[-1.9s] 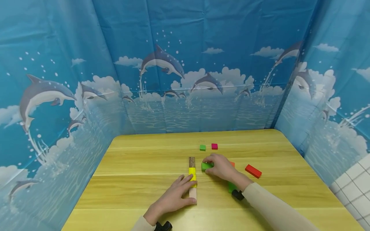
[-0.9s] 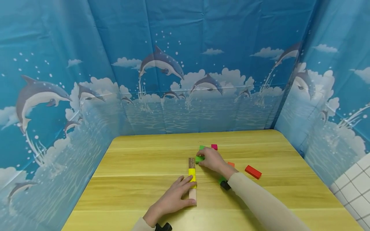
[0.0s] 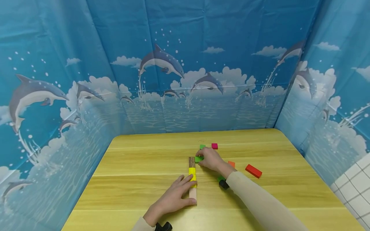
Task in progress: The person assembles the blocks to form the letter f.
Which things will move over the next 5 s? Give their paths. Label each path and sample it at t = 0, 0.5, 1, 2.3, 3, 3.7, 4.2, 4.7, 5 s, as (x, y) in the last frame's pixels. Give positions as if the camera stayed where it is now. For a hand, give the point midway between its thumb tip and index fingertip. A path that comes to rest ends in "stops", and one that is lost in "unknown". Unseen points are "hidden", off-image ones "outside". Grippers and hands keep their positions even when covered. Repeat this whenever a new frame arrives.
long green block: (221, 179) (221, 179) (221, 179) (221, 179) (230, 190) (223, 184) (206, 173) (192, 163) (189, 161)
right hand: (202, 161) (203, 160) (212, 160) (234, 171) (236, 171) (234, 169) (222, 165) (211, 164) (206, 168)

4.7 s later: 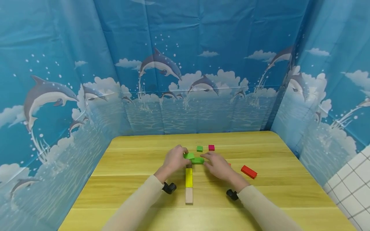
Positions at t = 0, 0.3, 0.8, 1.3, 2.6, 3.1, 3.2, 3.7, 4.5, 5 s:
long green block: (189, 156) (186, 155) (181, 156) stops
left hand: (195, 158) (192, 157) (186, 157) (185, 159) (187, 160) (192, 162) (193, 164) (194, 167) stops
right hand: (207, 160) (203, 164) (202, 167) (202, 166) (201, 166) (201, 166) (201, 166) (201, 166) (202, 159) (215, 156)

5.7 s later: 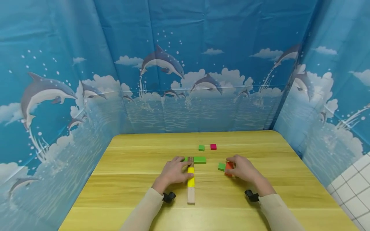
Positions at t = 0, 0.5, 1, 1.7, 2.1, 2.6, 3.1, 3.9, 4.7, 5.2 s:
orange block: (229, 168) (230, 169) (229, 168) (228, 167) (228, 163) (224, 159) (215, 155) (201, 153) (194, 150) (191, 151)
right hand: (231, 165) (233, 168) (232, 168) (234, 165) (233, 161) (229, 156) (220, 152) (205, 150) (198, 148) (196, 149)

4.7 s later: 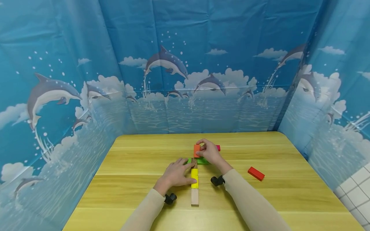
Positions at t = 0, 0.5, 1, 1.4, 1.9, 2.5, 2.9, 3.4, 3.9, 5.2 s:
right hand: (202, 149) (199, 149) (199, 151) (199, 151) (199, 151) (203, 146) (210, 146) (228, 146) (244, 153) (258, 172)

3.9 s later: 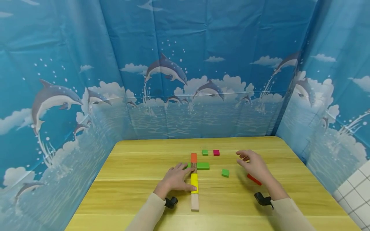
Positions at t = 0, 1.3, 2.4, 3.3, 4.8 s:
long red block: (254, 179) (254, 175) (253, 175) (250, 169) (226, 154)
right hand: (242, 157) (257, 176) (255, 176) (251, 169) (227, 154)

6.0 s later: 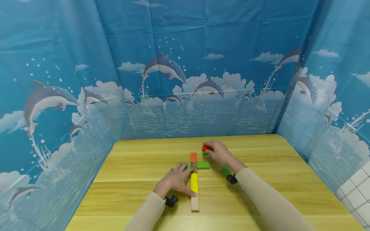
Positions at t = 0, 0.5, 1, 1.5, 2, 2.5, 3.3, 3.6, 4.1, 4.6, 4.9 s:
long red block: (207, 148) (202, 147) (198, 148) stops
right hand: (209, 148) (205, 147) (202, 148) (201, 149) (203, 148) (204, 146) (203, 146) (203, 145) (204, 143) (208, 142) (216, 144)

